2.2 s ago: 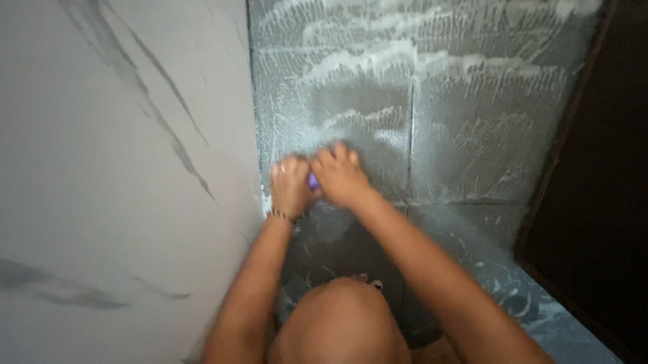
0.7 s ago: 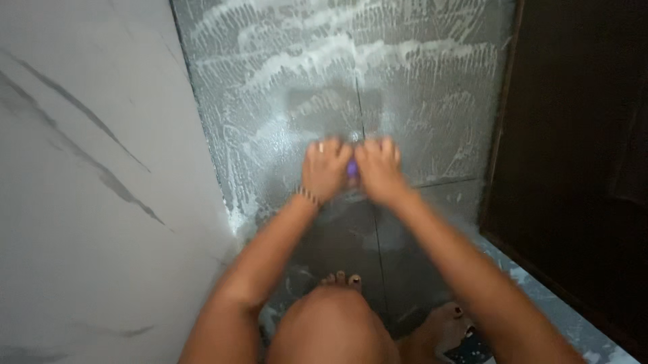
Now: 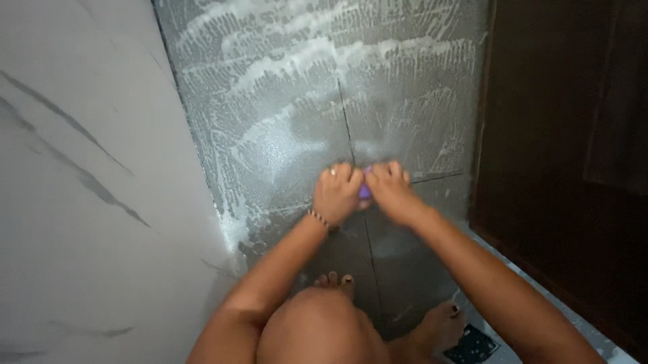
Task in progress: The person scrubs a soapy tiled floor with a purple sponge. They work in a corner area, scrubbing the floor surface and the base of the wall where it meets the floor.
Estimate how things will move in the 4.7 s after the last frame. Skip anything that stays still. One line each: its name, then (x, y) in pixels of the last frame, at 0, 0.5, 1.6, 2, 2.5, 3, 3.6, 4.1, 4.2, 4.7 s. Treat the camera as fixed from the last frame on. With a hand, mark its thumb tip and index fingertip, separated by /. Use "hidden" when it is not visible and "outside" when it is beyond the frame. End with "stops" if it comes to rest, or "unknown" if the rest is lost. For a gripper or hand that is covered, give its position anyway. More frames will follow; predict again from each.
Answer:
purple sponge: (364, 187) (364, 150) (396, 176) (410, 118) (430, 132) (432, 170) (449, 123) (445, 108) (447, 103) (408, 151)
left hand: (373, 197)/(360, 184) (371, 163)/(360, 138) (395, 197)/(394, 174) (415, 131)/(409, 106) (427, 145)/(435, 115) (431, 184)/(440, 159) (451, 123)/(460, 109) (456, 105)/(463, 85) (456, 100)/(463, 81) (419, 147)/(424, 131)
right hand: (377, 194)/(372, 186) (375, 165)/(367, 149) (400, 179)/(404, 175) (407, 123)/(409, 116) (434, 139)/(430, 131) (423, 198)/(432, 180) (440, 134)/(447, 123) (447, 107)/(457, 100) (448, 106)/(457, 96) (404, 157)/(413, 145)

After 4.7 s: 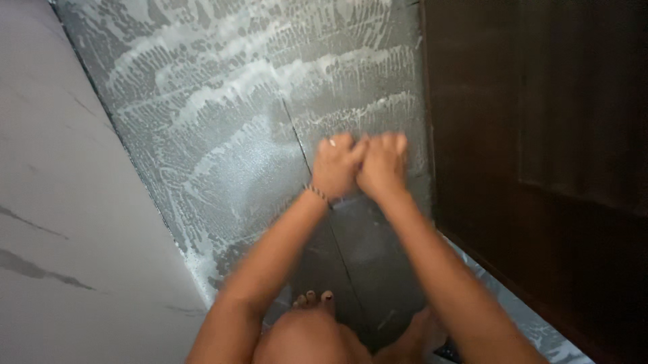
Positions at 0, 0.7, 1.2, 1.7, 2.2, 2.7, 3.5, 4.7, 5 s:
purple sponge: (361, 162) (324, 179) (307, 150) (303, 167) (304, 193) (298, 138) (297, 133) (282, 188) (259, 132)
left hand: (370, 158)/(372, 142) (323, 181)/(323, 174) (313, 152)/(305, 137) (314, 180)/(296, 159) (304, 190)/(301, 176) (299, 137)/(298, 114) (305, 146)/(292, 122) (293, 196)/(281, 179) (272, 140)/(254, 106)
right hand: (360, 167)/(367, 154) (329, 191)/(333, 179) (319, 155)/(311, 137) (310, 171)/(306, 164) (304, 206)/(306, 201) (297, 146)/(298, 141) (297, 138)/(296, 129) (287, 187)/(289, 186) (257, 124)/(260, 127)

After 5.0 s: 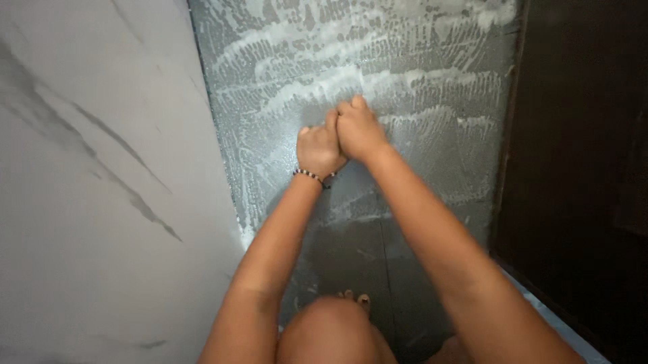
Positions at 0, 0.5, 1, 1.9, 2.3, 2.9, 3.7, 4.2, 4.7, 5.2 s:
purple sponge: (337, 132) (309, 181) (333, 194) (370, 176) (379, 151) (429, 134) (423, 154) (415, 39) (410, 29) (415, 33)
left hand: (347, 142)/(338, 108) (318, 193)/(305, 172) (335, 208)/(332, 197) (369, 189)/(370, 175) (378, 154)/(375, 149) (431, 128)/(435, 124) (430, 159)/(428, 155) (414, 33)/(412, 35) (409, 20)/(409, 18) (417, 27)/(415, 28)
right hand: (337, 125)/(338, 127) (311, 183)/(314, 185) (333, 199)/(332, 194) (381, 164)/(376, 169) (388, 135)/(387, 136) (419, 149)/(418, 134) (426, 147)/(412, 155) (412, 41)/(408, 49) (410, 38)/(408, 39) (411, 44)/(408, 46)

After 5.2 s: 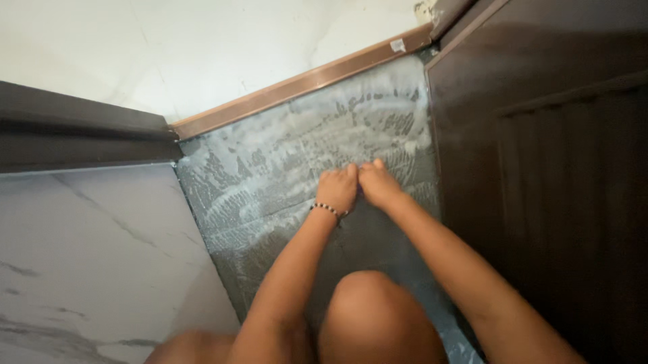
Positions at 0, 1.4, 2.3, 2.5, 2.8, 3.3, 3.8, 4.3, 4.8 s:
purple sponge: (357, 180) (343, 105) (360, 104) (366, 150) (375, 103) (386, 140) (401, 104) (383, 133) (359, 164)
left hand: (357, 181)/(356, 181) (339, 94)/(339, 92) (357, 92)/(355, 95) (360, 149)/(358, 152) (371, 91)/(371, 93) (380, 134)/(380, 139) (400, 88)/(400, 91) (376, 128)/(375, 131) (355, 172)/(354, 174)
right hand: (357, 184)/(355, 184) (340, 110)/(337, 97) (359, 108)/(358, 104) (370, 167)/(366, 158) (375, 106)/(373, 104) (386, 153)/(383, 146) (402, 105)/(399, 106) (386, 132)/(385, 132) (363, 174)/(361, 174)

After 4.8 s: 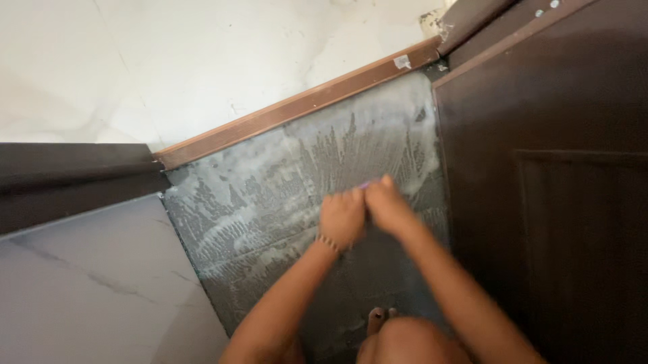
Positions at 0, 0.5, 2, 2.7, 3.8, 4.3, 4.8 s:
purple sponge: (364, 197) (344, 153) (316, 151) (340, 138) (296, 219) (275, 201) (254, 169)
left hand: (361, 208)/(359, 210) (343, 165)/(337, 146) (320, 147)/(312, 147) (336, 129)/(329, 139) (289, 219)/(289, 219) (264, 199)/(267, 201) (241, 162)/(244, 161)
right hand: (368, 207)/(366, 205) (345, 149)/(343, 154) (314, 154)/(317, 153) (334, 143)/(336, 134) (308, 220)/(305, 216) (281, 201)/(279, 198) (257, 175)/(257, 166)

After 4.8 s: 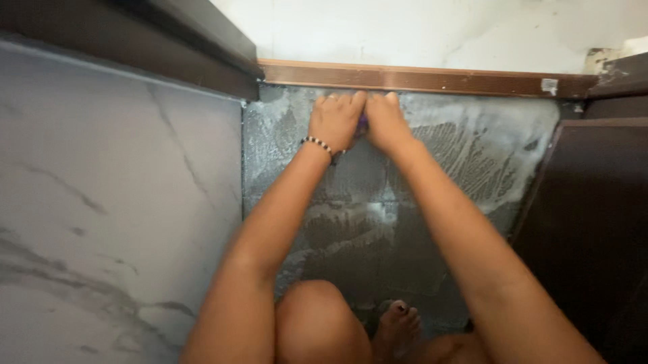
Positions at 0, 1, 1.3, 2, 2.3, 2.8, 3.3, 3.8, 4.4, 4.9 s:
purple sponge: (362, 121) (337, 176) (328, 153) (299, 140) (294, 148) (272, 135) (273, 168) (288, 167) (316, 156) (342, 119)
left hand: (361, 108)/(363, 108) (332, 176)/(334, 176) (322, 155)/(325, 133) (292, 139)/(294, 135) (290, 150)/(293, 151) (267, 122)/(269, 122) (270, 172)/(270, 166) (283, 169)/(282, 161) (310, 157)/(310, 163) (336, 105)/(337, 109)
right hand: (357, 128)/(361, 119) (345, 176)/(343, 177) (326, 149)/(326, 141) (310, 137)/(306, 134) (303, 150)/(301, 148) (276, 126)/(273, 123) (277, 171)/(281, 175) (294, 165)/(293, 167) (323, 159)/(323, 160) (338, 129)/(337, 119)

